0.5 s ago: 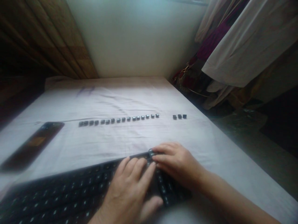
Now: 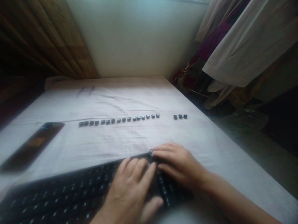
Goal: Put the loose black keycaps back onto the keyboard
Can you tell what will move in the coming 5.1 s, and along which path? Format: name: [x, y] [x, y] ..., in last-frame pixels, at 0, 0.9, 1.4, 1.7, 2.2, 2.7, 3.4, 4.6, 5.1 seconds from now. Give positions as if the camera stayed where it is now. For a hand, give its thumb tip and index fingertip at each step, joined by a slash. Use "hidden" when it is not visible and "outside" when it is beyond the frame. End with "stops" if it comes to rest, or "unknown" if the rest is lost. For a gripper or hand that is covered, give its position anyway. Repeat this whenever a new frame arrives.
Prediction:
black keycap: [176, 117] [176, 117] [176, 117] [176, 117] [176, 118] [175, 120] [175, 121] [164, 159] hidden
left hand: [162, 196]/[156, 166] [161, 196]/[156, 167] [156, 193]/[156, 167] [159, 197]/[156, 167] [160, 195]/[155, 166] [157, 194]/[156, 167] [156, 192]/[156, 166] [165, 191]/[163, 166] [166, 190]/[162, 164]
right hand: [161, 163]/[153, 157] [162, 160]/[161, 164] [172, 140]/[171, 143] [179, 117]/[177, 114] [177, 118]/[174, 118] [175, 120]/[173, 121] [175, 123]/[172, 123] [163, 159]/[162, 162] [165, 162]/[160, 159]

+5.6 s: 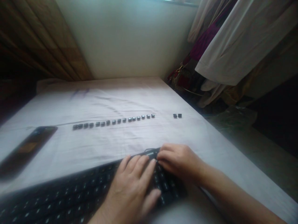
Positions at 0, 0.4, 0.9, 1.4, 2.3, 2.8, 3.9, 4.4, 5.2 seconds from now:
left hand: [160, 188]/[156, 162] [160, 188]/[155, 160] [159, 187]/[156, 160] [159, 186]/[158, 163] [158, 184]/[156, 164] [158, 184]/[156, 164] [156, 183]/[155, 161] stops
right hand: [159, 159]/[159, 162] [158, 155]/[158, 160] [160, 162]/[158, 161] [161, 161]/[159, 163] [160, 161]/[156, 161] [160, 161]/[158, 161] [159, 160]/[157, 160] [159, 161]/[157, 162] [168, 138]/[167, 143]

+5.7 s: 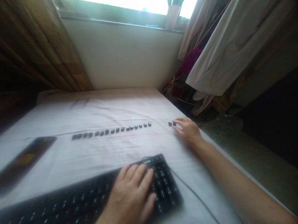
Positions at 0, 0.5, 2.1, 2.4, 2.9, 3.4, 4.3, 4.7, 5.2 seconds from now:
black keycap: [170, 124] [170, 124] [167, 141] [166, 140] [166, 138] [167, 138] [159, 161] [161, 162] hidden
left hand: [153, 190]/[154, 171] [154, 191]/[155, 171] [133, 204]/[143, 198] [154, 209]/[159, 181] [152, 215]/[157, 176] [154, 214]/[157, 176] [165, 213]/[161, 171] [167, 206]/[159, 169] [169, 205]/[159, 170]
right hand: [175, 126]/[172, 122] [171, 125]/[168, 123] [169, 141]/[165, 139] [166, 143]/[165, 141] [167, 140]/[164, 136] [167, 139]/[165, 139] [161, 166]/[156, 162] [165, 165]/[157, 159] [166, 169]/[160, 167]

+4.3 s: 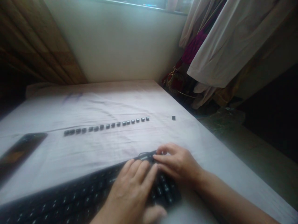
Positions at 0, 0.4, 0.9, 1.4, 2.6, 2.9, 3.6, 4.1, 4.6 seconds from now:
black keycap: [174, 118] [174, 118] [174, 118] [174, 118] [174, 118] [173, 124] [170, 137] [164, 162] [161, 162]
left hand: [161, 210]/[157, 167] [164, 204]/[156, 165] [165, 203]/[156, 166] [165, 203]/[157, 167] [156, 197]/[156, 167] [156, 197]/[155, 167] [158, 197]/[156, 166] [157, 193]/[160, 166] [163, 197]/[160, 167]
right hand: [158, 163]/[153, 159] [162, 162]/[154, 155] [162, 167]/[157, 164] [167, 153]/[163, 158] [173, 121]/[170, 119] [172, 126]/[170, 123] [170, 140]/[167, 138] [164, 162]/[161, 159] [163, 164]/[157, 159]

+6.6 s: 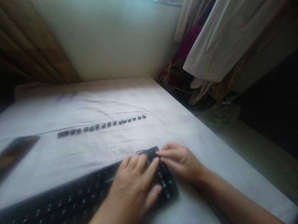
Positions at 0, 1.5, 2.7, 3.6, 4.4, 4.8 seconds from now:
black keyboard: [87, 200] [91, 204] [125, 178] [131, 176] stops
black keycap: [60, 134] [60, 134] [60, 134] [59, 136] [29, 188] [30, 190]
left hand: [160, 183]/[160, 160] [85, 221]/[93, 192] [23, 195]/[43, 179] [63, 138]/[61, 133] [24, 194]/[36, 185] [27, 197]/[40, 187]
right hand: [162, 158]/[154, 156] [161, 154]/[154, 150] [153, 128]/[157, 129] [95, 142]/[102, 142] [50, 185]/[40, 186] [43, 189]/[36, 186]

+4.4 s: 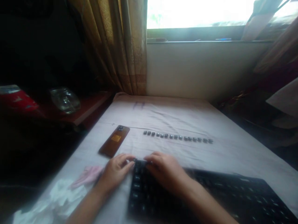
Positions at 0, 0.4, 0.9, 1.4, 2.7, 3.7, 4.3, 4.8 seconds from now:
right hand: [150, 165]/[143, 162] [142, 165]/[138, 161] [143, 165]/[139, 165] [142, 165]/[139, 166] [142, 166]/[139, 167] [142, 166]/[141, 173] [142, 165]/[139, 164] [142, 164]/[138, 164]

